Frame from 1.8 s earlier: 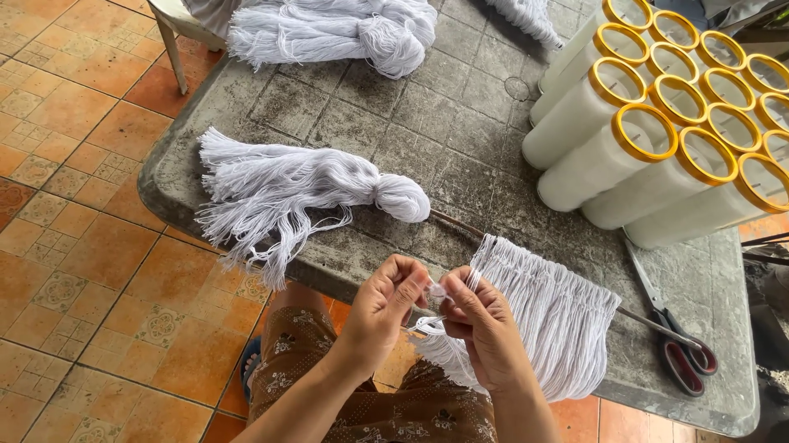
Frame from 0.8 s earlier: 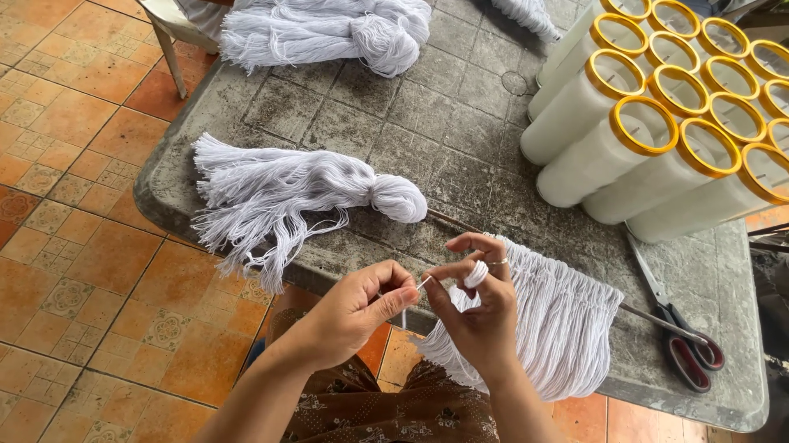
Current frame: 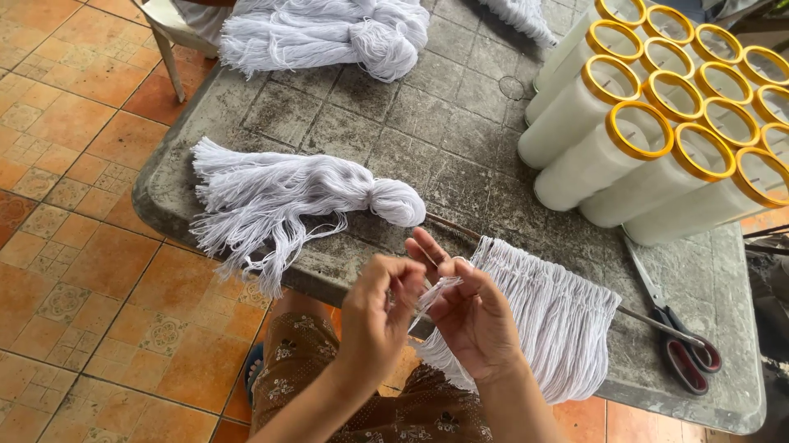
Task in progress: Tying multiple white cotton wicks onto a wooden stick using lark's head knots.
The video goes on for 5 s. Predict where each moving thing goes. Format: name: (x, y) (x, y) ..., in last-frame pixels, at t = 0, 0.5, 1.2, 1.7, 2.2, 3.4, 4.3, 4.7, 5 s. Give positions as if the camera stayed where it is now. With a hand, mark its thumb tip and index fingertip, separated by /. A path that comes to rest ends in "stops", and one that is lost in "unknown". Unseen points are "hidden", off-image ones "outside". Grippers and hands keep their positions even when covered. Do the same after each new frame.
small bunch of looped white wicks: (439, 293) (450, 287) (455, 279) (449, 274) (425, 271) (417, 262) (402, 257) (458, 383) (512, 286)
single white cotton wick: hidden hidden hidden hidden hidden hidden (383, 230) (419, 325) (469, 278)
left hand: (420, 280)/(421, 275) (430, 294)/(419, 292) (445, 299)/(437, 258) (376, 226)/(384, 192) (368, 229)/(380, 192) (367, 230)/(381, 194) (359, 226)/(376, 189) (364, 229)/(380, 195) (454, 292)/(481, 276)
right hand: (454, 270)/(443, 274) (486, 254)/(439, 231) (489, 250)/(442, 228) (527, 238)/(510, 254) (417, 230)/(418, 227) (404, 249)/(412, 246) (406, 263)/(412, 261) (459, 370)/(459, 358) (489, 269)/(498, 263)

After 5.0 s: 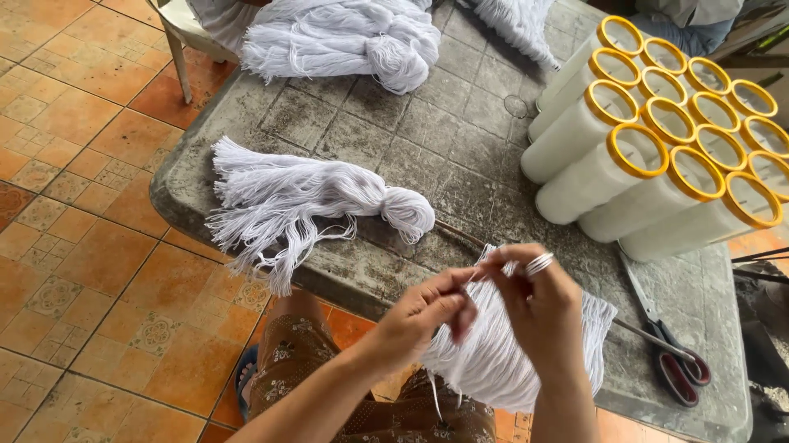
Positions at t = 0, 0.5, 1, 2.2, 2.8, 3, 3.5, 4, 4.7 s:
small bunch of looped white wicks: (512, 289) (554, 322) (507, 285) (478, 298) (547, 280) (619, 279) (478, 277) (523, 308) (512, 278)
single white cotton wick: (471, 281) (453, 264) (436, 259) (444, 286) (477, 282) (485, 259) (442, 282) (425, 306) (469, 276)
left hand: (457, 294)/(482, 280) (353, 255)/(357, 235) (385, 267)/(378, 262) (436, 283)/(435, 290) (451, 312)/(467, 310) (392, 281)/(402, 283) (430, 292)/(437, 276) (457, 316)/(458, 312) (487, 330)/(478, 324)
right hand: (490, 273)/(499, 267) (575, 259)/(580, 257) (550, 253)/(543, 279) (436, 304)/(428, 310) (491, 266)/(503, 257) (567, 253)/(582, 251) (437, 287)/(435, 281) (463, 320)/(455, 310) (473, 279)/(477, 273)

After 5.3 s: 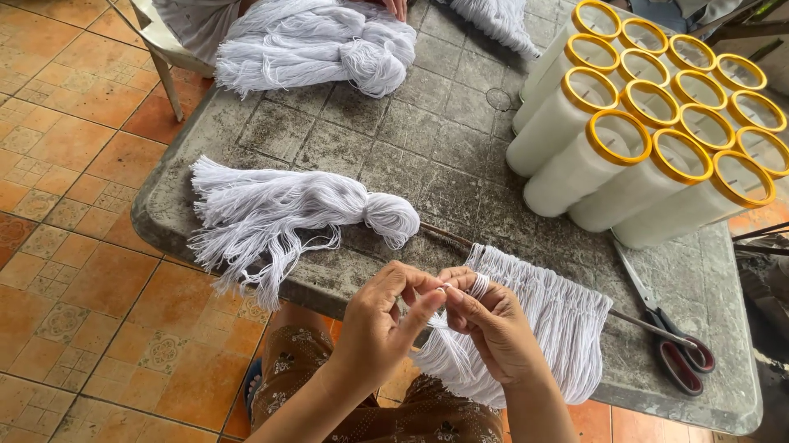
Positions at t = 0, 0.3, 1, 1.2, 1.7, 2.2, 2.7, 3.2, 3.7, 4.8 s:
small bunch of looped white wicks: (476, 289) (444, 314) (421, 319) (421, 320) (436, 309) (425, 313) (438, 309) (423, 304) (426, 265) (419, 310)
single white cotton wick: (441, 290) (436, 295) (417, 285) (418, 286) (418, 295) (415, 308) hidden hidden hidden hidden
left hand: (433, 293)/(435, 291) (432, 290)/(429, 292) (407, 280)/(411, 284) (398, 273)/(402, 279) (421, 299)/(413, 302) (421, 294)/(423, 270) (414, 307)/(421, 304) (377, 241)/(384, 224) (414, 276)/(407, 271) (366, 248)/(385, 226)
right hand: (451, 294)/(443, 292) (443, 290)/(445, 297) (431, 289)/(429, 300) (437, 288)/(425, 297) (433, 302)/(418, 297) (437, 289)/(418, 301) (497, 267)/(477, 282) (438, 235)/(417, 225) (448, 242)/(413, 229) (419, 283)/(422, 283)

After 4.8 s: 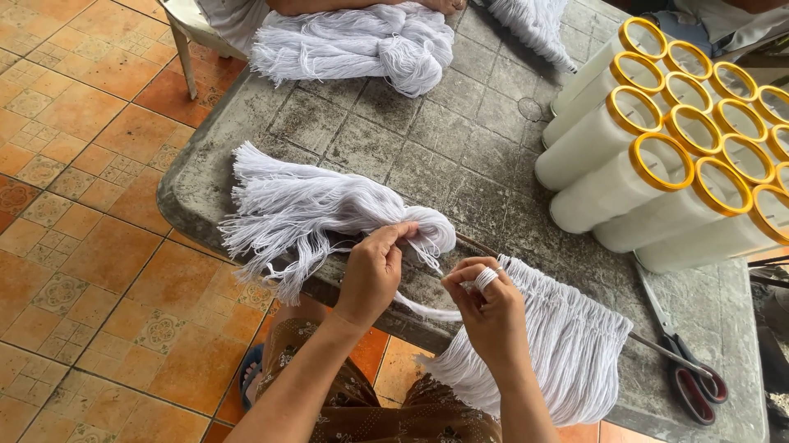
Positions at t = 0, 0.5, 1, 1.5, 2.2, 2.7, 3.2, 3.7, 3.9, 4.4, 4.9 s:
small bunch of looped white wicks: (444, 313) (439, 310) (448, 350) (542, 280) (459, 291) (479, 288) (476, 307) (483, 306) (484, 306) (583, 301) (478, 295)
single white cotton wick: (432, 261) (430, 259) (423, 306) (472, 286) (427, 290) (442, 277) (447, 285) (450, 309) (448, 305) (487, 298) (449, 292)
left hand: (393, 245)/(414, 225) (396, 240)/(421, 228) (383, 223)/(396, 196) (444, 294)/(465, 281) (427, 287)/(435, 288) (429, 288)/(419, 294) (446, 302)/(448, 299) (452, 329)/(450, 327) (445, 310)/(439, 312) (449, 317)/(458, 325) (438, 295)/(440, 283)
right hand: (446, 285)/(449, 285) (435, 263)/(447, 258) (454, 420)/(463, 430) (510, 289)/(509, 292) (425, 298)/(417, 294) (441, 289)/(442, 295) (439, 318)/(440, 300) (454, 307)/(448, 306) (454, 309)/(449, 313) (528, 289)/(541, 290) (455, 306)/(462, 278)

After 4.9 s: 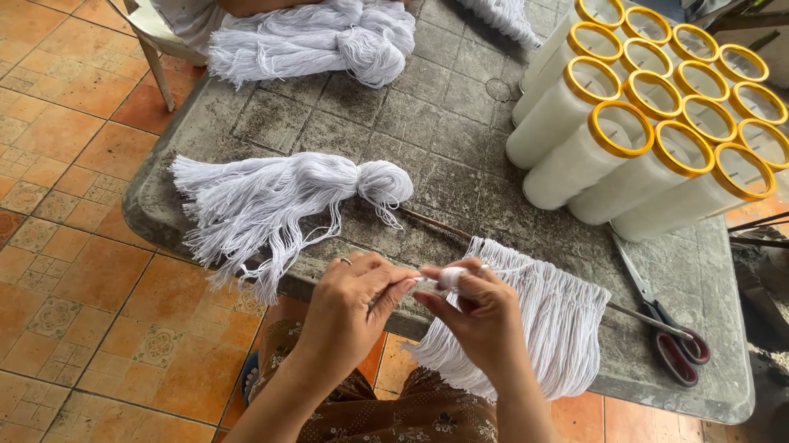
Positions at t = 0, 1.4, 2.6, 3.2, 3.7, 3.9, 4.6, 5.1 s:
small bunch of looped white wicks: (451, 281) (456, 300) (431, 312) (436, 299) (429, 298) (436, 309) (452, 292) (470, 295)
single white cotton wick: (420, 281) (442, 292) (424, 283) (424, 298) (418, 302) (416, 317) (432, 306) (421, 312)
left hand: (407, 284)/(410, 272) (444, 309)/(436, 292) (406, 269)/(408, 278) (425, 290)/(420, 302) (421, 294)/(414, 286) (425, 290)/(423, 280) (439, 304)/(432, 293) (407, 352)/(403, 361)
right hand: (429, 293)/(434, 266) (444, 286)/(442, 277) (445, 294)/(444, 299) (431, 299)/(424, 289) (429, 315)/(413, 299) (460, 289)/(442, 294) (478, 276)/(436, 254) (501, 264)/(478, 256)

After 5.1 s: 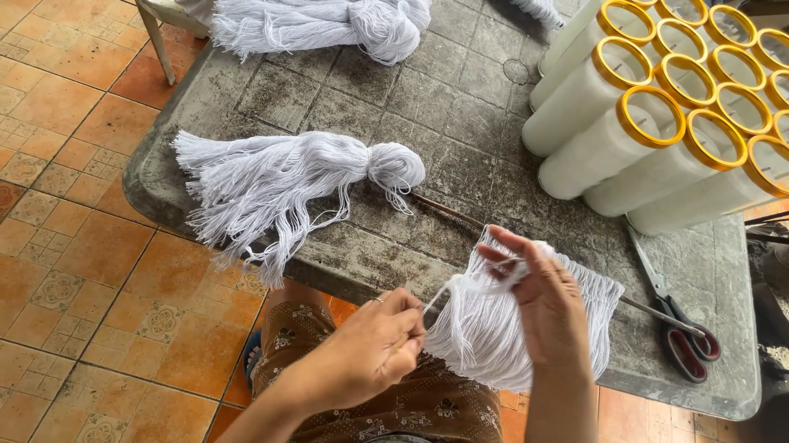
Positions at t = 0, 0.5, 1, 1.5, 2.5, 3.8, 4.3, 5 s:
knotted bundle of white cotton wicks: (295, 171) (295, 171) (304, 195) (310, 208) (291, 177) stops
small bunch of looped white wicks: (487, 283) (501, 294) (512, 326) (466, 253) (552, 307) (494, 284) (502, 299) (520, 301)
single white cotton wick: hidden hidden hidden (418, 242) (484, 262) (421, 255) (451, 293) (474, 288)
left hand: (421, 340)/(415, 348) (449, 308)/(463, 313) (382, 214)/(377, 178) (389, 236)/(395, 201) (403, 257)/(417, 244) (390, 274)/(397, 268) (452, 296)/(453, 294) (472, 293)/(476, 287)
right hand: (522, 252)/(497, 243) (556, 259)/(531, 258) (636, 303)/(627, 340) (427, 255)/(432, 257) (593, 264)/(605, 252) (422, 275)/(427, 274) (447, 310)/(449, 298) (468, 306)/(470, 301)

